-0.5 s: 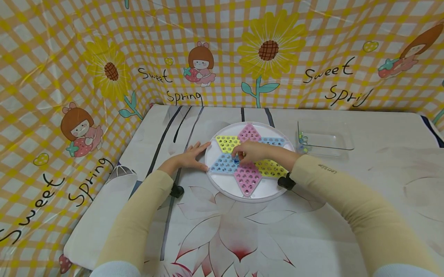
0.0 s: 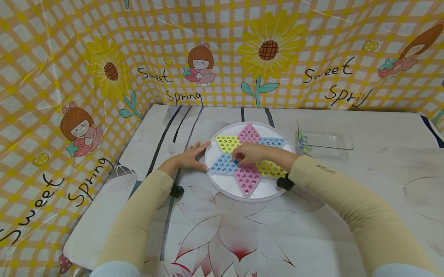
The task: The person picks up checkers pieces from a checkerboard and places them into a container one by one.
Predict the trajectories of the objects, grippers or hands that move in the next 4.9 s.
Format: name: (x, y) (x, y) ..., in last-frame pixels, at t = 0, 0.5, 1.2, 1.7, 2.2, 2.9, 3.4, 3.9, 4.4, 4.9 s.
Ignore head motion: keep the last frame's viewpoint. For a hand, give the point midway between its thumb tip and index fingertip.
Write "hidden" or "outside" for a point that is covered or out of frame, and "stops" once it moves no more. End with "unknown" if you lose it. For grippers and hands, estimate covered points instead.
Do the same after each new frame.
blue marble: (237, 161) (240, 159) (251, 152) (262, 148) (271, 144) (291, 136) (305, 132) (314, 133) (321, 135) (316, 145)
right hand: (248, 164) (251, 162) (262, 155) (271, 151) (281, 146) (300, 138) (313, 135) (323, 135) (329, 137) (332, 136)

